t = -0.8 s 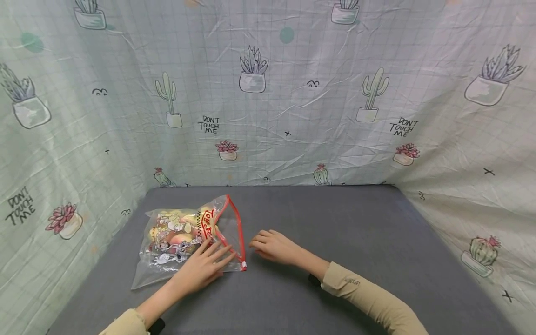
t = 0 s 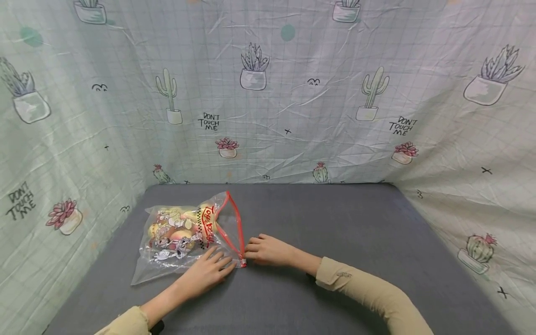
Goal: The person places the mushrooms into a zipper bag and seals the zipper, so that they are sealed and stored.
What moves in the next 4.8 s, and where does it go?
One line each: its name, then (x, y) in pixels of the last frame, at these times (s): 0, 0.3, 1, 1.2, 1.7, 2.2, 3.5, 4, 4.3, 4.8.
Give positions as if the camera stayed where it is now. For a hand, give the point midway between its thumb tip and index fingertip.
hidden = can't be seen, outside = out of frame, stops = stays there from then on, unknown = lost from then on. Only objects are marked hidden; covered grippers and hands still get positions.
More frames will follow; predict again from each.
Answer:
left hand: (229, 273) (229, 273) (229, 270) (231, 269) (232, 262) (234, 261) stops
right hand: (245, 263) (241, 264) (239, 264) (238, 263) (238, 258) (238, 258) (237, 252) stops

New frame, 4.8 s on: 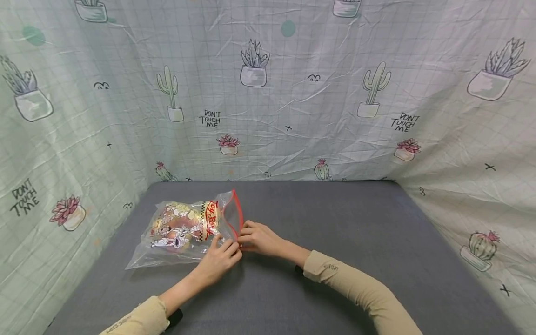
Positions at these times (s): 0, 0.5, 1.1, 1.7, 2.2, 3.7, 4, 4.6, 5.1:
right hand: (235, 249) (235, 245) (234, 240) (235, 238) (234, 235) (234, 231) stops

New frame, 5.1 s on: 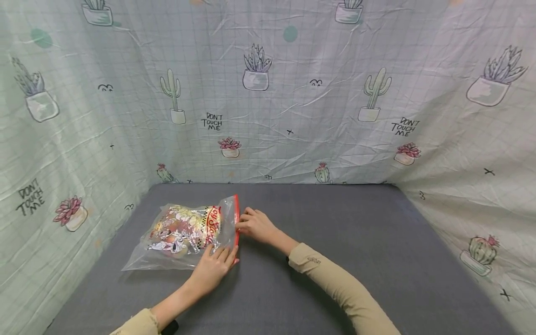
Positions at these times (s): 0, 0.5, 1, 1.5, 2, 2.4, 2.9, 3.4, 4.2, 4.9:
clear cartoon-printed zipper bag of mushrooms: (188, 234) (188, 234) (188, 235) (187, 234) (186, 235) (184, 235) (182, 237) (182, 238) stops
left hand: (235, 255) (235, 253) (234, 253) (231, 252) (228, 254) (226, 255) (223, 258) (221, 260) (216, 261) (211, 262)
right hand: (234, 231) (235, 226) (235, 224) (235, 222) (234, 221) (233, 221) (234, 219) (235, 217) stops

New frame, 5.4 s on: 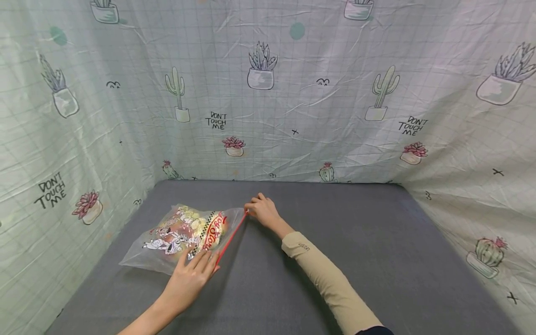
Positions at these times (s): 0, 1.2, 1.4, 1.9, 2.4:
left hand: (214, 262) (231, 265) (239, 263) (247, 260) (251, 263)
right hand: (244, 213) (241, 221) (240, 226) (246, 240) (262, 238)

